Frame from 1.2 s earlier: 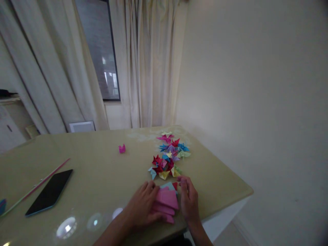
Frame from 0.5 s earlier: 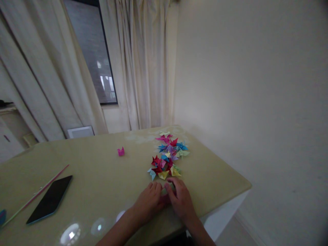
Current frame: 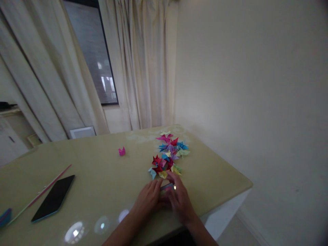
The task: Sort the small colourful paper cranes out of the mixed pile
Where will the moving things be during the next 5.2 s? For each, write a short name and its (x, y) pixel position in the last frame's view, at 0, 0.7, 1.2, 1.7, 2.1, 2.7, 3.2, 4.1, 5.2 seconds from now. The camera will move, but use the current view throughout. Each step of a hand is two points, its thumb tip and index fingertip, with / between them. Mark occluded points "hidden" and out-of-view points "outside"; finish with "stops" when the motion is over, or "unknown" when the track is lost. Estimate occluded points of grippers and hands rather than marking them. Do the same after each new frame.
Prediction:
stack of folded paper triangles: (166, 188) (159, 194) (160, 193) (158, 195) (156, 196) (159, 189) (154, 175) (153, 182) (152, 190)
left hand: (162, 198)/(164, 180) (154, 198)/(154, 193) (157, 198)/(156, 180) (155, 203)/(155, 184) (137, 170)/(150, 173) (150, 176)/(156, 184) (144, 172)/(145, 190) (141, 171)/(144, 187) (146, 174)/(146, 186)
right hand: (168, 189)/(167, 172) (158, 203)/(157, 181) (163, 196)/(159, 179) (163, 197)/(157, 192) (160, 199)/(157, 194) (158, 190)/(156, 178) (155, 174)/(157, 156) (168, 173)/(161, 158) (146, 200)/(147, 179)

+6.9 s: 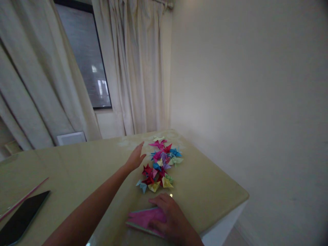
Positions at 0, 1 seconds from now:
left hand: (146, 154)/(145, 143) (131, 184)/(129, 192)
right hand: (150, 229)/(148, 203) (158, 201)/(157, 200)

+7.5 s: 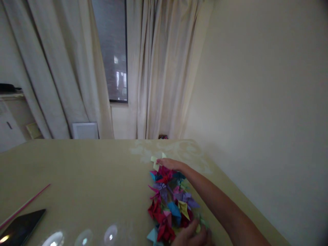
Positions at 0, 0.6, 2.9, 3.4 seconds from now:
pile of colourful origami: (169, 200) (164, 208) (153, 199) (153, 200)
right hand: (156, 161)/(156, 166) outside/(184, 205) (139, 177)/(136, 172) (183, 214)/(177, 188)

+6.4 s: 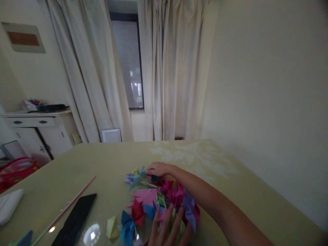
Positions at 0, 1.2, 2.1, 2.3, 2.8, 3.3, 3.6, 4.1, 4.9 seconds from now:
pile of colourful origami: (159, 200) (151, 194) (151, 188) (148, 191) (150, 187) (144, 185) (143, 185) (146, 185) (140, 189)
left hand: (175, 238)/(189, 225) outside/(166, 214) (138, 212)/(137, 193) (150, 237)/(148, 204) (167, 201)/(177, 186) (137, 189)/(137, 176) (162, 234)/(157, 199) (165, 199)/(171, 190) (142, 217)/(139, 188)
right hand: (145, 174)/(148, 177) (160, 179)/(159, 169) (159, 172)/(159, 163) (152, 173)/(149, 168) (176, 175)/(174, 166) (163, 185)/(165, 166) (149, 182)/(151, 166) (178, 184)/(176, 175) (158, 181)/(157, 164)

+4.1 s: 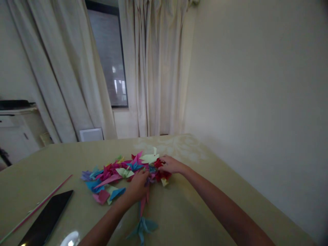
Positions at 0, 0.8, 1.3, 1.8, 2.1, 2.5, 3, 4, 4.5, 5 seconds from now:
pile of colourful origami: (127, 176) (121, 180) (119, 182) (119, 183) (119, 178) (122, 180) (118, 183) (109, 178) stops
light blue paper crane: (143, 228) (143, 228) (143, 228) (143, 228) (171, 218) (155, 183) hidden hidden hidden hidden
lavender paper crane: hidden hidden hidden hidden hidden hidden (143, 195) (142, 187) (149, 194) (177, 174)
left hand: (145, 185)/(151, 178) (122, 204)/(120, 180) (114, 231)/(117, 200) (143, 203)/(154, 184) (143, 167)/(143, 160) (118, 177)/(115, 169) (141, 225)/(142, 194) (137, 187)/(138, 183) (141, 199)/(145, 198) (101, 183)/(88, 180)
right hand: (157, 171)/(156, 165) (139, 171)/(138, 156) (138, 171)/(132, 159) (145, 167)/(141, 158) (162, 210)/(157, 180) (149, 194)/(149, 172) unknown

